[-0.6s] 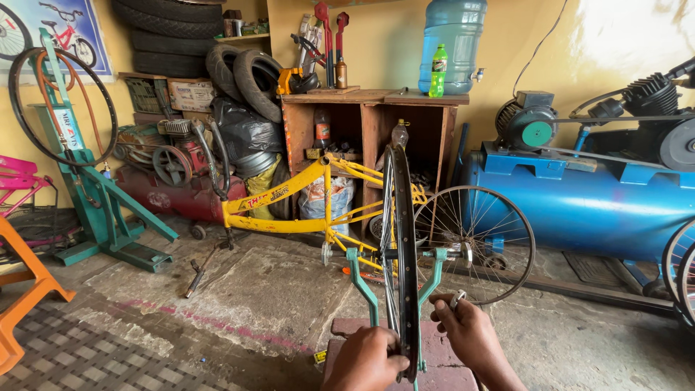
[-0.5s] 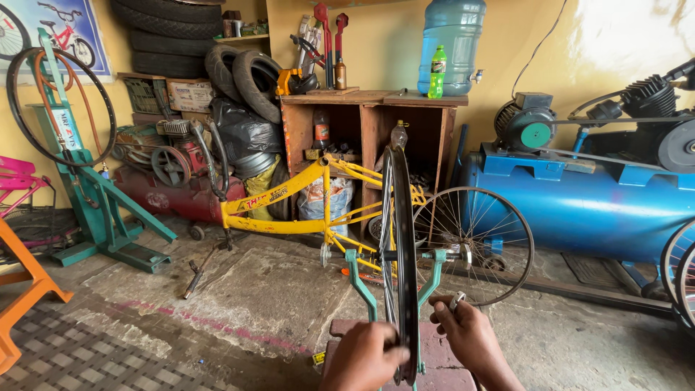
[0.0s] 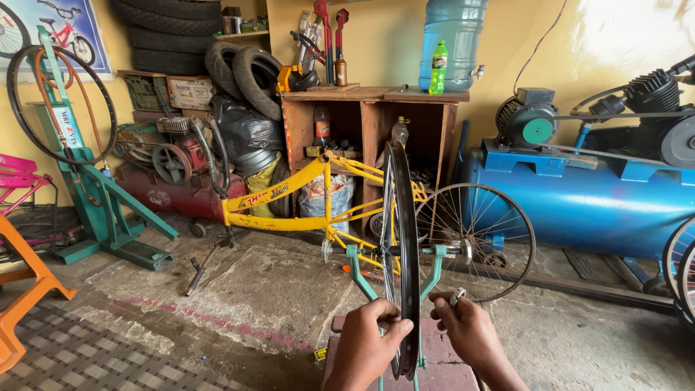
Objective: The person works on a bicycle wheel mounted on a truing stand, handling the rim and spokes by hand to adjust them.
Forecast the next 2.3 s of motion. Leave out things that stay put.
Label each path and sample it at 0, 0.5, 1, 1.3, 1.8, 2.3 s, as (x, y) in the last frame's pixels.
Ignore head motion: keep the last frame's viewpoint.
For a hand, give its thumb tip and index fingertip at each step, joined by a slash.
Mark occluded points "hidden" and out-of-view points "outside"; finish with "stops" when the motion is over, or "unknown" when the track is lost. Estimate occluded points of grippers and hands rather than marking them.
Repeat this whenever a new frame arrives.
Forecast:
black-rimmed bicycle wheel with silver spokes: (402, 255) (402, 257) (400, 257) (382, 267) (383, 278) (394, 271)
small metal spoke wrench: (457, 295) (457, 296) (455, 298) (457, 308) (433, 270) (405, 225)
left hand: (408, 324)/(399, 317) (407, 301)/(400, 287) (408, 316)/(399, 312) (362, 322)/(360, 317) (385, 290)/(355, 232) (362, 277)/(364, 216)
right hand: (438, 301)/(434, 298) (438, 301)/(434, 297) (439, 303)/(439, 308) (439, 314)/(453, 335) (439, 281)/(425, 293) (404, 240)/(405, 235)

